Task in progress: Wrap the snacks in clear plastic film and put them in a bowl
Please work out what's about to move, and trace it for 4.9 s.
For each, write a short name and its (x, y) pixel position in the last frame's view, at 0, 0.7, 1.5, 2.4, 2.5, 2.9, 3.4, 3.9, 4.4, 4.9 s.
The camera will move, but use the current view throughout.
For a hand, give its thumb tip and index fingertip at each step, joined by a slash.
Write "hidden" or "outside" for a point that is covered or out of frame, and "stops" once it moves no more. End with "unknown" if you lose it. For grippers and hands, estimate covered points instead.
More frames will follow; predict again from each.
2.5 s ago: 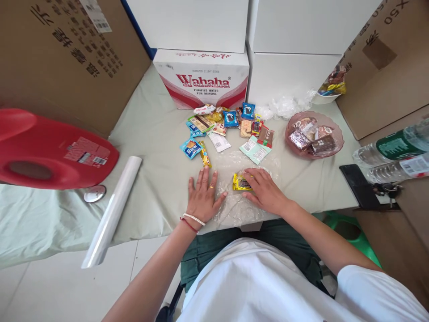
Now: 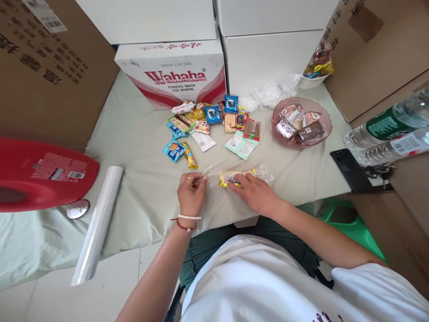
yellow snack bundle: (237, 178) (242, 176) (233, 176) (241, 184) (260, 168) (321, 105) (306, 109) (311, 110) stops
clear plastic film sheet: (231, 178) (247, 176) (233, 176) (241, 184) (260, 168) (321, 105) (306, 109) (311, 110) stops
clear plastic film sheet: hidden hidden hidden hidden hidden hidden hidden hidden (254, 96) (242, 191)
left hand: (206, 176)/(204, 177) (241, 189)/(245, 178) (216, 195)/(212, 182) (245, 190)/(240, 179) (239, 194)/(233, 178) (196, 209)/(197, 202) (199, 211)/(205, 205) (190, 208)/(194, 205) (188, 209)/(192, 206) (241, 189)/(240, 183)
right hand: (243, 190)/(228, 184) (262, 176)/(261, 171) (229, 187)/(223, 175) (242, 183)/(239, 169) (265, 164)/(263, 152) (323, 97)/(318, 98) (313, 95)/(312, 96) (265, 102)/(262, 103) (253, 94)/(260, 90) (246, 186)/(245, 185)

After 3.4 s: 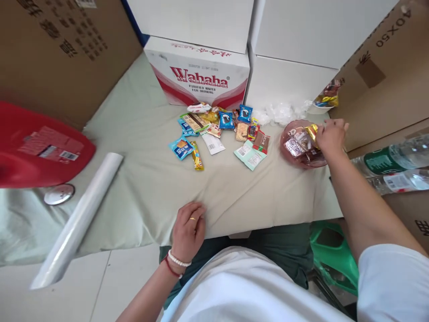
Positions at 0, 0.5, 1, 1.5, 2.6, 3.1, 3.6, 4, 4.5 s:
clear plastic film sheet: hidden hidden (270, 113) (248, 202) (271, 211) (270, 209) (272, 207) (261, 196) (244, 202)
left hand: (198, 217)/(206, 211) (189, 212)/(194, 209) (186, 213)/(192, 210) (251, 200)/(246, 193) (266, 219)/(252, 212) (258, 222)/(250, 221) (257, 234)/(252, 212) (207, 192)/(201, 190) (259, 206)/(246, 201)
right hand: (321, 122)/(319, 123) (277, 119)/(273, 119) (270, 110)/(277, 109) (253, 197)/(250, 196) (282, 192)/(281, 194) (287, 188)/(284, 192) (293, 188)/(291, 192) (294, 192)/(292, 192) (260, 219)/(260, 219)

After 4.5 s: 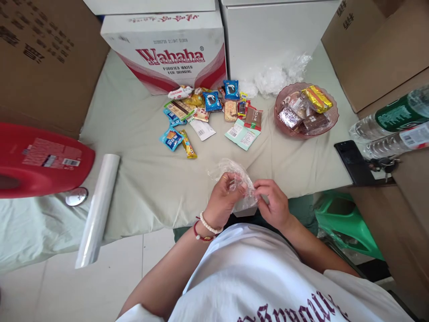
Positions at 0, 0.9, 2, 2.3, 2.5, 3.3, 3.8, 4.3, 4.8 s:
clear plastic film sheet: (236, 182) (225, 182) (231, 183) (234, 182) (231, 178) (236, 171) (223, 170) (239, 177) (235, 181)
left hand: (249, 183)/(239, 181) (189, 203)/(185, 205) (190, 164)/(194, 172) (192, 163)/(192, 166) (190, 160)/(188, 160) (201, 167)/(203, 162) (208, 174)/(204, 160) (207, 166)/(203, 158) (195, 174)/(197, 167)
right hand: (255, 196)/(254, 196) (238, 161)/(242, 165) (260, 167)/(263, 169) (269, 167)/(269, 169) (267, 166)/(267, 167) (275, 165)/(275, 161) (230, 170)/(230, 163) (234, 204)/(221, 203) (225, 218)/(215, 209)

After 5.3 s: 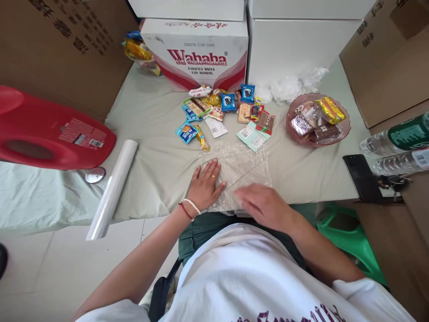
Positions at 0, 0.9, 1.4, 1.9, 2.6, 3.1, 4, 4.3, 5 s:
clear plastic film sheet: (240, 176) (235, 181) (235, 186) stops
long yellow snack stick: (200, 137) (200, 137) (199, 134) (259, 102) (244, 78) (259, 79) (240, 196) (255, 221) (225, 182)
yellow and purple snack bar: (255, 111) (255, 111) (255, 111) (255, 111) (250, 100) (250, 82) (234, 189) (231, 184) (222, 173)
left hand: (224, 182)/(220, 165) (214, 202)/(211, 175) (213, 212)/(211, 176) (214, 211)/(211, 177) (214, 209)/(210, 176) (211, 204)/(208, 174) (209, 201)/(206, 173) (207, 192)/(212, 178) (201, 204)/(208, 174)
right hand: (237, 203)/(227, 196) (244, 145)/(244, 147) (198, 143)/(205, 136) (253, 107)/(263, 109) (242, 95)/(248, 90) (249, 95)/(253, 95) (244, 195)/(239, 190) (262, 219)/(251, 215) (227, 189)/(226, 173)

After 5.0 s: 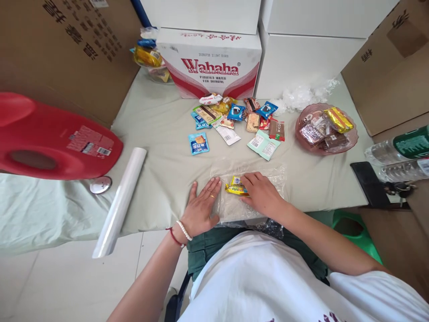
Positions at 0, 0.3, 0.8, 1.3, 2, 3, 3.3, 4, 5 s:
clear plastic film sheet: (247, 199) (247, 199) (247, 199) (247, 199) (247, 199) (247, 199) (247, 199) (244, 194) (243, 182)
long yellow snack stick: (236, 190) (239, 189) (242, 187) (251, 182) (243, 199) stops
yellow and purple snack bar: (236, 182) (239, 180) (239, 180) (246, 175) (235, 187) (235, 187) (235, 187) (235, 187) hidden
red and white snack packet: (227, 123) (227, 123) (227, 123) (227, 123) (227, 123) (235, 194) (239, 192) (242, 189) (242, 189)
left hand: (214, 214)/(221, 182) (213, 215)/(222, 183) (214, 211)/(220, 185) (218, 200)/(220, 181) (218, 199)/(219, 180) (219, 199)/(220, 181) (218, 199)/(219, 181) (209, 221)/(216, 211) (213, 181)/(206, 176)
right hand: (241, 197)/(239, 181) (249, 184)/(247, 178) (251, 191)/(245, 181) (255, 188)/(253, 178) (243, 139)/(237, 137) (231, 185)/(226, 180) (238, 191)/(236, 179) (272, 218)/(262, 218) (239, 166)/(235, 157)

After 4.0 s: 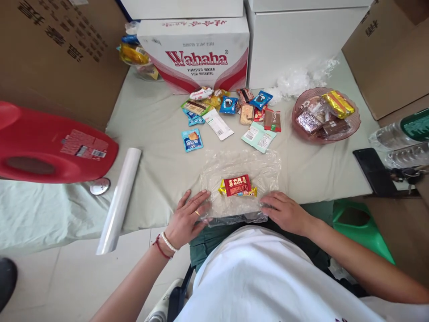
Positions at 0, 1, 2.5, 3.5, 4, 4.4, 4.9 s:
clear plastic film sheet: (240, 188) (240, 177) (254, 190) (228, 178) (233, 173) (303, 151) (315, 108)
long yellow snack stick: (241, 193) (241, 193) (239, 194) (226, 180) (233, 173) (302, 144) (313, 107)
red and white snack packet: (237, 185) (237, 185) (241, 182) (230, 175) (268, 165) (303, 156) hidden
left hand: (206, 216)/(213, 206) (209, 177)/(202, 172) (235, 191)/(241, 177) (228, 203)/(238, 194) (222, 195)/(218, 183) (247, 196)/(245, 185) (211, 194)/(211, 190)
right hand: (269, 211)/(259, 212) (234, 160)/(230, 151) (256, 209)/(245, 204) (229, 180)/(229, 175) (234, 179)/(234, 173) (315, 147)/(318, 136) (326, 103)/(321, 106)

